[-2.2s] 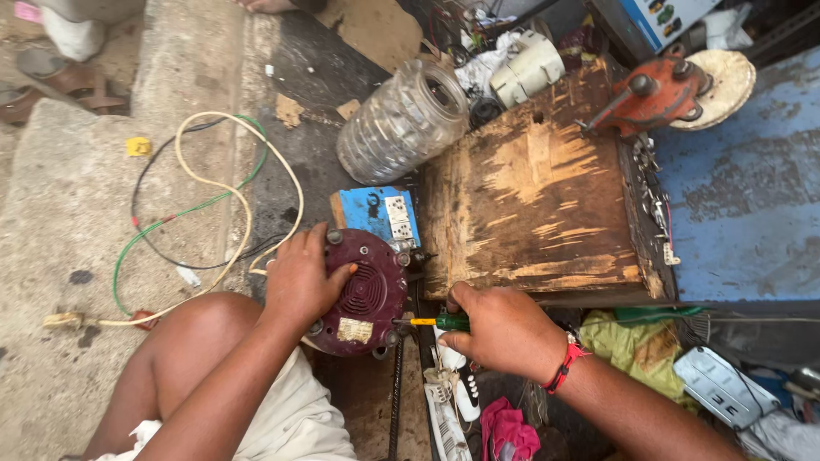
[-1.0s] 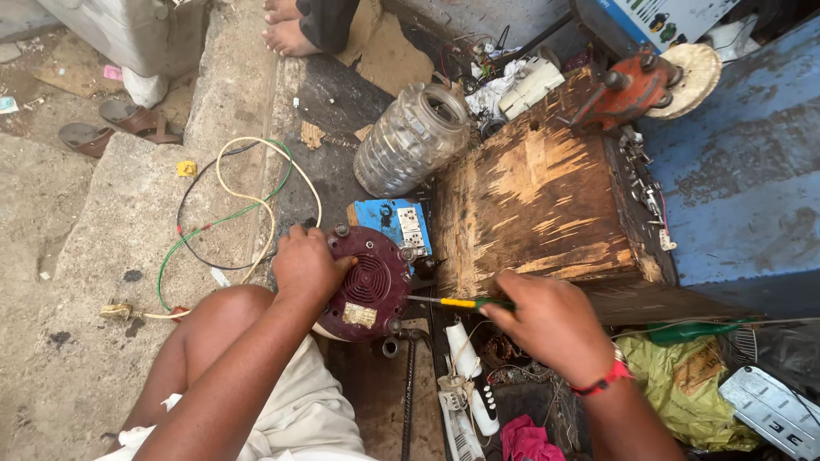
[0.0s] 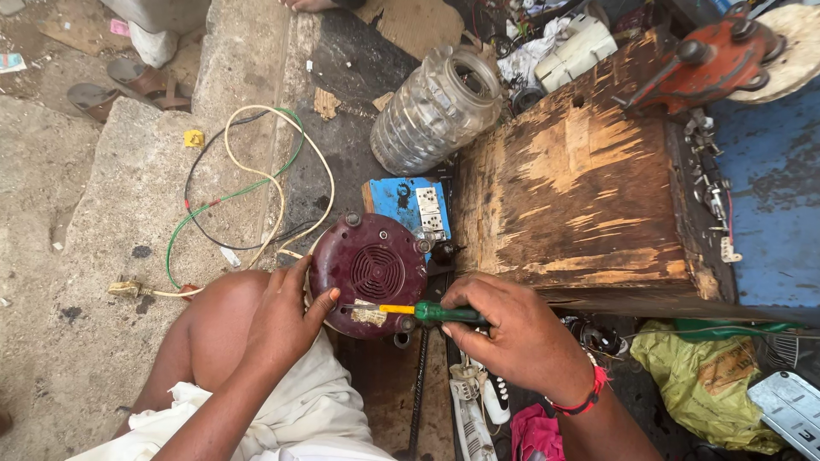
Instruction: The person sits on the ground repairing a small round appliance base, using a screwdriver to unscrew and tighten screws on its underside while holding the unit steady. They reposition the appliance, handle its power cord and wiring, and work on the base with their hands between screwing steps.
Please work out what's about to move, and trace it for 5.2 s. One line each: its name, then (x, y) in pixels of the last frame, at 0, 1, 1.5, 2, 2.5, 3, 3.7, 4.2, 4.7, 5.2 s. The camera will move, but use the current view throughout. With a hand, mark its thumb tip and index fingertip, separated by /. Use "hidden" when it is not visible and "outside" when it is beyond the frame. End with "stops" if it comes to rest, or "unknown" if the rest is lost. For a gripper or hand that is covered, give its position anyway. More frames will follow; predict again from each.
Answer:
green and yellow screwdriver: (420, 311) (384, 291) (370, 315) (368, 313) (375, 306) (376, 316) (378, 311) (377, 322) stops
left hand: (336, 292)/(303, 253) (329, 308)/(298, 266) (333, 304)/(301, 263) (341, 296)/(308, 256) (371, 328)/(364, 299) (371, 317)/(367, 301) (390, 326)/(377, 304) (384, 335)/(380, 303) (383, 333)/(376, 317) (375, 336)/(366, 316)
right hand: (449, 330)/(453, 307) (401, 326)/(394, 307) (391, 359)/(388, 343) (373, 338)/(401, 318) (373, 323)/(393, 295) (378, 345)/(370, 332) (388, 317)/(371, 309) (426, 306)/(399, 303) (397, 325)/(383, 325) (419, 306)/(393, 306)

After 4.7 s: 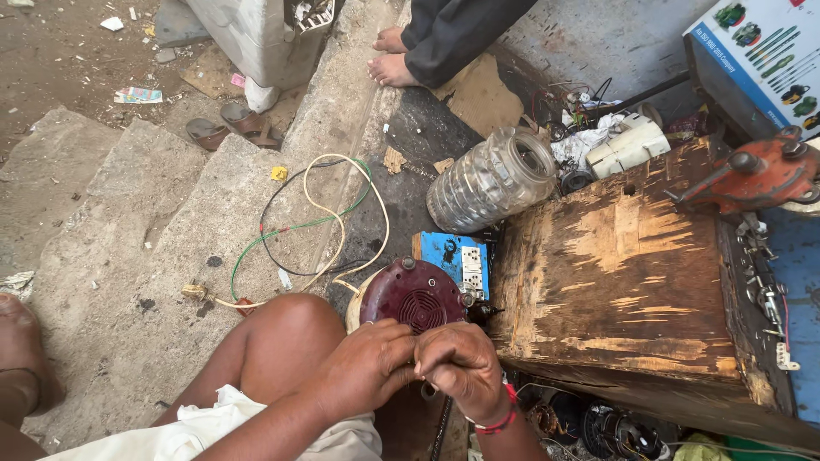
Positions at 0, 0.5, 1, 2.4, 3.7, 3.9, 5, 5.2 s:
left hand: (422, 378)/(417, 361) (413, 380)/(409, 358) (411, 377)/(409, 355) (364, 371)/(367, 336) (410, 362)/(406, 350) (408, 364)/(405, 349) (387, 350)/(394, 304) (368, 354)/(377, 315)
right hand: (445, 368)/(429, 368) (464, 356)/(439, 353) (449, 362)/(425, 365) (477, 339)/(448, 347) (451, 343)/(438, 333) (441, 354)/(423, 349) (454, 327)/(432, 333) (459, 337)/(438, 342)

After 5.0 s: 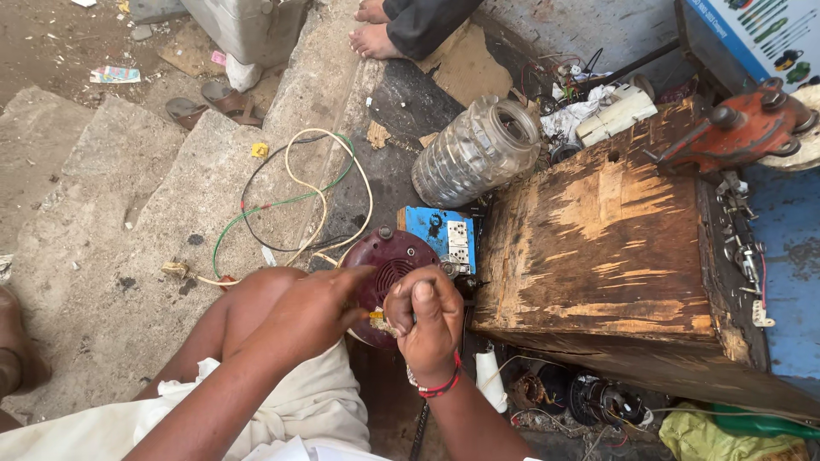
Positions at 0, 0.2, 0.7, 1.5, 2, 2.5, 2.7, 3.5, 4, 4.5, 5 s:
green and yellow screwdriver: (383, 315) (386, 317) (381, 316) (380, 317) (389, 321) (388, 322) (387, 318) (386, 324) (380, 323) (375, 338) (387, 319)
left hand: (364, 318)/(370, 272) (347, 323)/(355, 284) (346, 322)/(355, 292) (346, 323)/(356, 295) (370, 334)/(369, 303) (387, 332)/(387, 315) (385, 335)/(382, 320) (392, 341)/(390, 322) (382, 338)/(381, 316) (376, 342)/(374, 324) (358, 332)/(364, 282)
right hand: (424, 288)/(404, 295) (428, 297)/(408, 303) (423, 303)/(400, 309) (431, 317)/(407, 321) (449, 304)/(430, 305) (416, 317)/(401, 308) (426, 305)/(403, 309) (421, 306)/(401, 313) (395, 318)/(386, 312) (408, 313)/(389, 313) (421, 305)/(402, 305)

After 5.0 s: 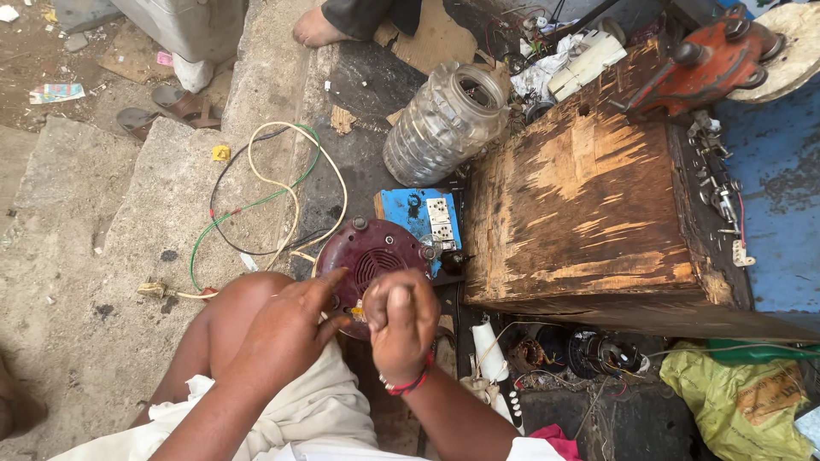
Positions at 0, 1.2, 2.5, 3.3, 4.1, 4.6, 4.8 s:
green and yellow screwdriver: (364, 311) (395, 229) (384, 224) (375, 224) (380, 217) stops
left hand: (343, 325)/(342, 274) (334, 315)/(337, 286) (380, 241)/(368, 230) (377, 241)/(369, 216) (380, 234)/(376, 213) (383, 230)/(372, 214) (380, 229)/(381, 210)
right hand: (396, 291)/(378, 294) (447, 196)/(432, 194) (413, 190)/(405, 176) (413, 165)/(393, 172) (399, 159)/(380, 173) (393, 161)/(376, 166) (401, 164)/(379, 172)

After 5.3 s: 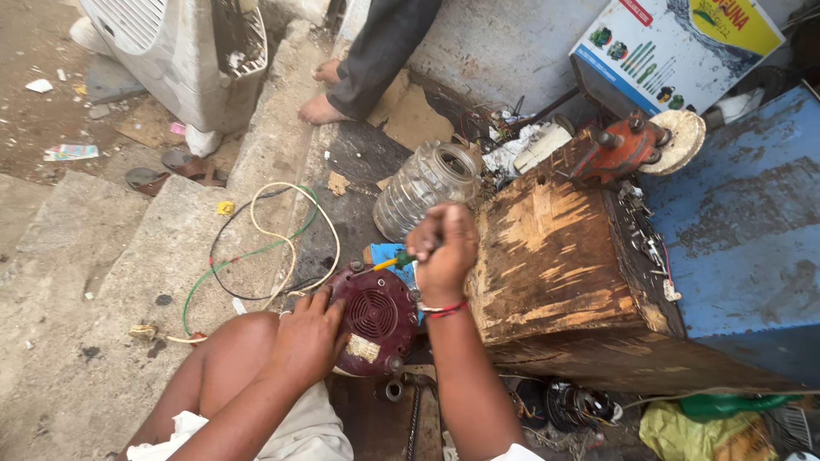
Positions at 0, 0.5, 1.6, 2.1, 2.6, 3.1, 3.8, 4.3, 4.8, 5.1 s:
green and yellow screwdriver: (398, 260) (450, 278) (431, 281) (433, 276) (433, 274) (430, 279) (428, 278) stops
left hand: (347, 337)/(341, 302) (346, 342)/(343, 301) (420, 307)/(414, 274) (438, 291)/(436, 273) (436, 289)/(434, 274) (434, 292)/(435, 271) (432, 291)/(434, 280) (433, 284)/(429, 268) (426, 291)/(422, 269) (437, 290)/(424, 277)
right hand: (455, 209)/(430, 217) (517, 240)/(490, 244) (476, 242)/(466, 240) (455, 236)/(442, 235) (468, 231)/(456, 231) (469, 228)/(449, 238) (455, 228)/(438, 238) (450, 224)/(439, 224) (463, 225)/(443, 235) (424, 227)/(413, 235)

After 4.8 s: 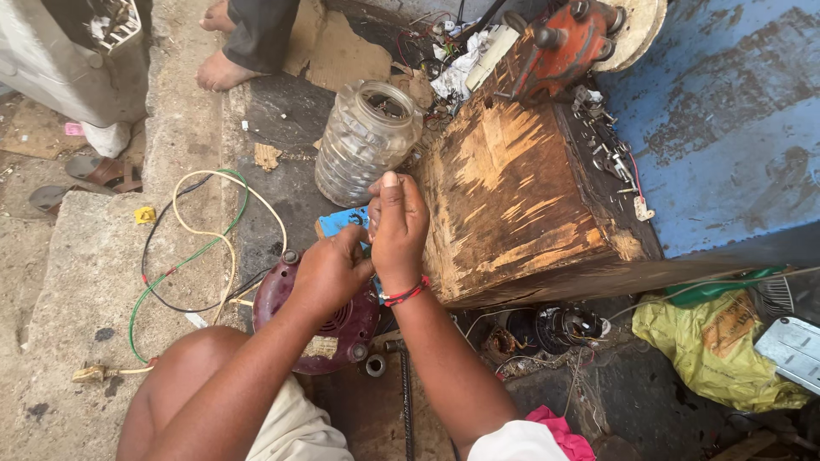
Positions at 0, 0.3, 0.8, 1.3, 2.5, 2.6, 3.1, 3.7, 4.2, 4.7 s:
green and yellow screwdriver: (366, 250) (364, 245) (361, 251) (449, 270) (377, 409) (380, 404) (393, 380) (396, 364) stops
left hand: (375, 261)/(366, 237) (386, 258)/(369, 246) (374, 256)/(369, 231) (214, 339)/(197, 304) (172, 414)/(171, 388) (172, 414)/(172, 387) (165, 417)/(166, 390) (223, 373)/(222, 346) (320, 311)/(306, 272) (318, 305)/(306, 267)
right hand: (392, 180)/(374, 196) (345, 195)/(337, 206) (383, 185)/(376, 192) (518, 189)/(500, 192) (361, 404)/(388, 375) (353, 413)/(380, 382) (401, 395)/(405, 371) (396, 375)/(409, 351) (399, 367)/(416, 349) (395, 362)/(414, 346)

